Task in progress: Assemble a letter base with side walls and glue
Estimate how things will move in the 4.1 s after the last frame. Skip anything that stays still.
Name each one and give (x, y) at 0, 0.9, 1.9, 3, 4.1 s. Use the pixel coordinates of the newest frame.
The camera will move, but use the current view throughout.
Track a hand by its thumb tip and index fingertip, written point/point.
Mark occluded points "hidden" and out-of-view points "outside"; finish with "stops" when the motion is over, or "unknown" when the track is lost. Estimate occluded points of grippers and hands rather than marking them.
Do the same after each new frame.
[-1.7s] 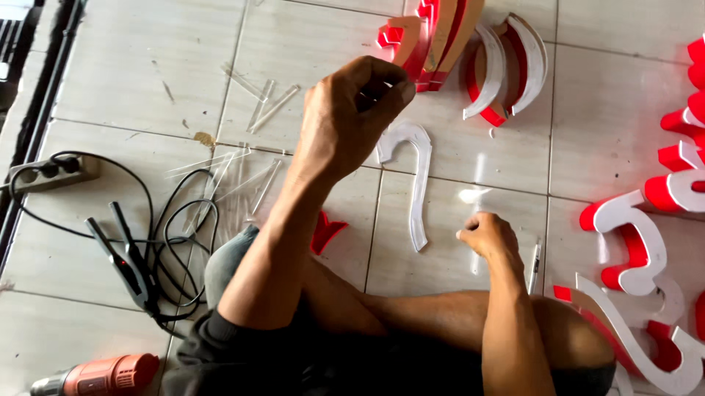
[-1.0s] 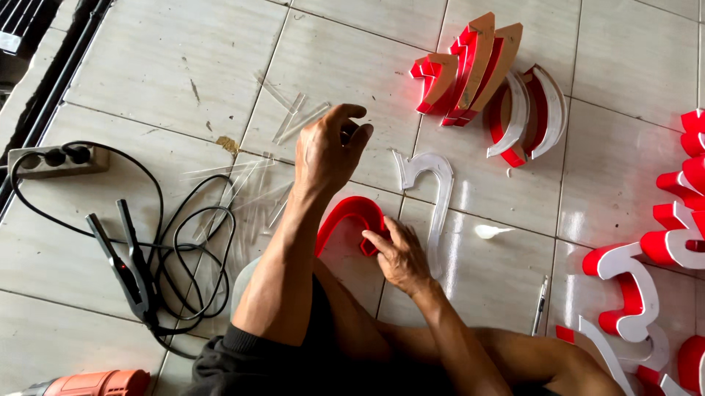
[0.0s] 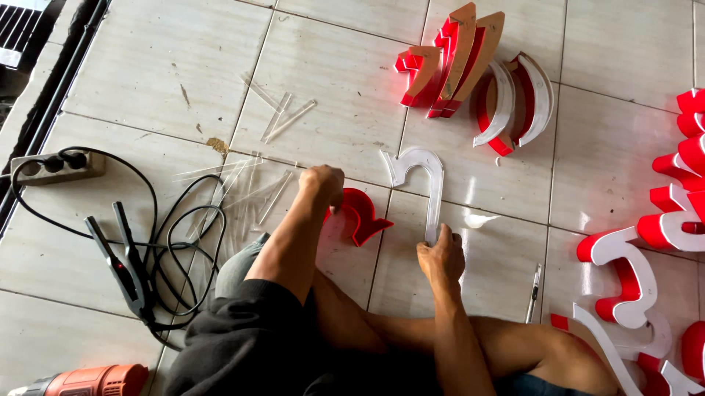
white hook-shaped letter base with clear rim: (435, 187) (447, 184) (409, 167) (381, 173) (381, 77)
red hook-shaped letter shell: (343, 199) (347, 168) (345, 192) (347, 186) (356, 82)
left hand: (335, 210)/(335, 193) (335, 172)/(335, 167) (338, 164)/(331, 162) (283, 65)/(246, 27) (325, 68)/(302, 35)
right hand: (426, 244)/(443, 225) (431, 243)/(442, 230) (399, 236)/(410, 221) (364, 237)/(393, 197) (371, 202)/(383, 162)

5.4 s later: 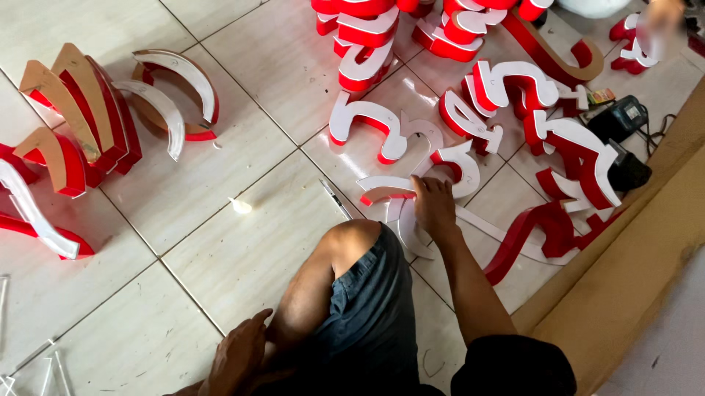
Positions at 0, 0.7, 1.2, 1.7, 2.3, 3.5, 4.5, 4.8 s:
flat white letter base marked 2: (424, 187) (276, 219) (166, 275) (170, 241) outside (85, 235) (199, 245) (201, 242)
red 2-shaped letter shell: (399, 196) (258, 261) (149, 281) (159, 254) (173, 263) (85, 340) (97, 324) (97, 323)
left hand: (259, 330)/(271, 311) (161, 315)/(159, 286) outside (182, 299)/(182, 292) (57, 296)/(55, 286) (126, 292)/(115, 286) (153, 315)/(148, 312) (144, 316)/(152, 315)
right hand: (417, 199)/(414, 175) (295, 212)/(300, 191) (191, 308)/(177, 321) (192, 276)/(178, 282) (200, 295)/(187, 249) (168, 298)/(164, 289) (205, 262)/(210, 248) (207, 270)/(213, 242)

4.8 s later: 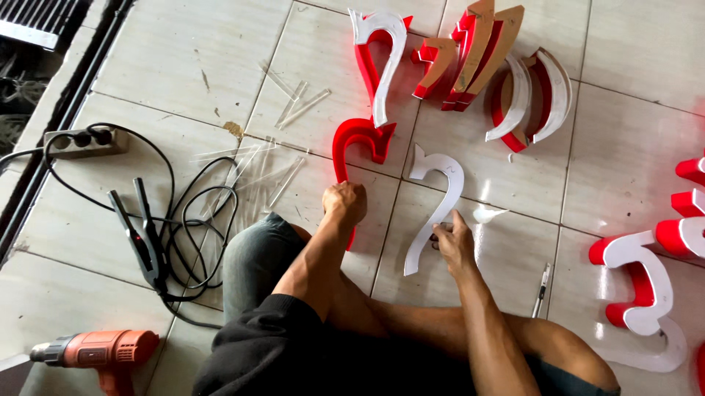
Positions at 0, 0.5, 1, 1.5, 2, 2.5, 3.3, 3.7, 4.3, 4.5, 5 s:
flat white letter base marked 2: (447, 204) (444, 205) (445, 208) (441, 203) (440, 202) (450, 228) (441, 209) stops
red 2-shaped letter shell: (340, 171) (342, 181) (336, 180) stops
left hand: (356, 196)/(354, 199) (363, 207)/(352, 207) (361, 206)/(351, 201) (303, 159)/(311, 145) (236, 180)/(230, 178) (229, 179)/(224, 176) (336, 141)/(344, 145) (343, 141)/(350, 145) (359, 150)/(367, 137) (355, 143)/(364, 140) (346, 151)/(356, 144)
right hand: (434, 225)/(449, 211) (416, 238)/(424, 217) (421, 240)/(427, 225) (421, 235)/(428, 216) (426, 236)/(433, 222) (447, 251)/(448, 252) (434, 240)/(441, 227) stops

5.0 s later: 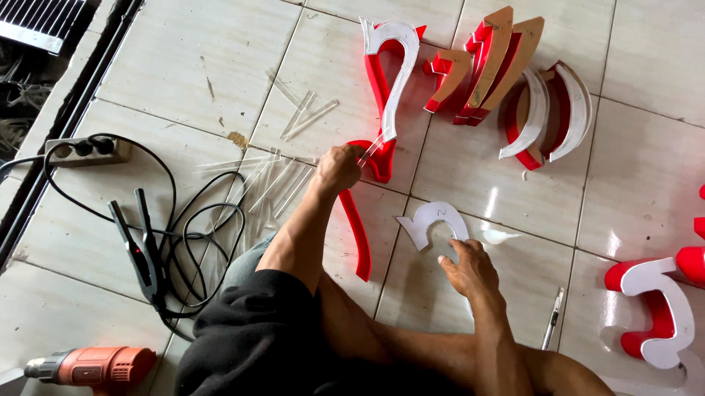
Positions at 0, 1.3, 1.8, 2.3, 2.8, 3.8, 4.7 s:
clear acrylic strip: (371, 150) (367, 152) (387, 164) (449, 231) (466, 229) (264, 113) hidden
left hand: (357, 166)/(367, 158) (346, 168)/(352, 163) (374, 172)/(382, 167) (429, 239)/(438, 238) (431, 238)/(428, 249) (262, 153)/(264, 157) (289, 148)/(286, 145)
right hand: (443, 261)/(451, 244) (443, 263)/(449, 246) (442, 261)/(448, 244) (453, 224)/(454, 217) (462, 226)/(474, 220) (427, 257)/(438, 232) (424, 263)/(437, 232)

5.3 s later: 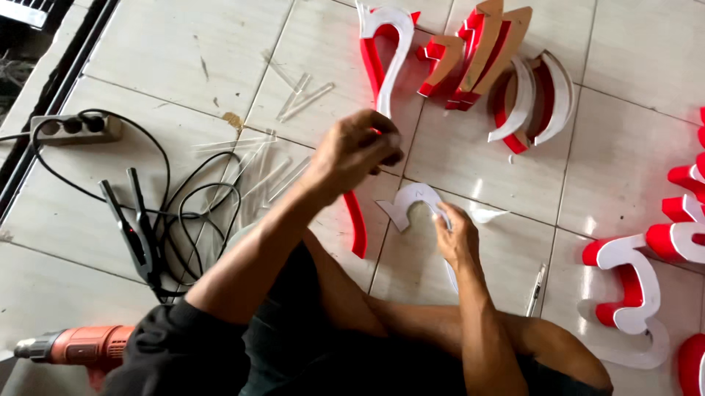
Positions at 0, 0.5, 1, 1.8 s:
red 2-shaped letter shell: (351, 204) (351, 204) (340, 182) (341, 197)
short clear acrylic piece: (393, 141) (434, 197) (442, 211) hidden
left hand: (400, 137)/(397, 127) (430, 196)/(429, 192) (372, 202)/(375, 168) (423, 189)/(420, 186)
right hand: (432, 224)/(436, 207) (437, 210)/(433, 199) stops

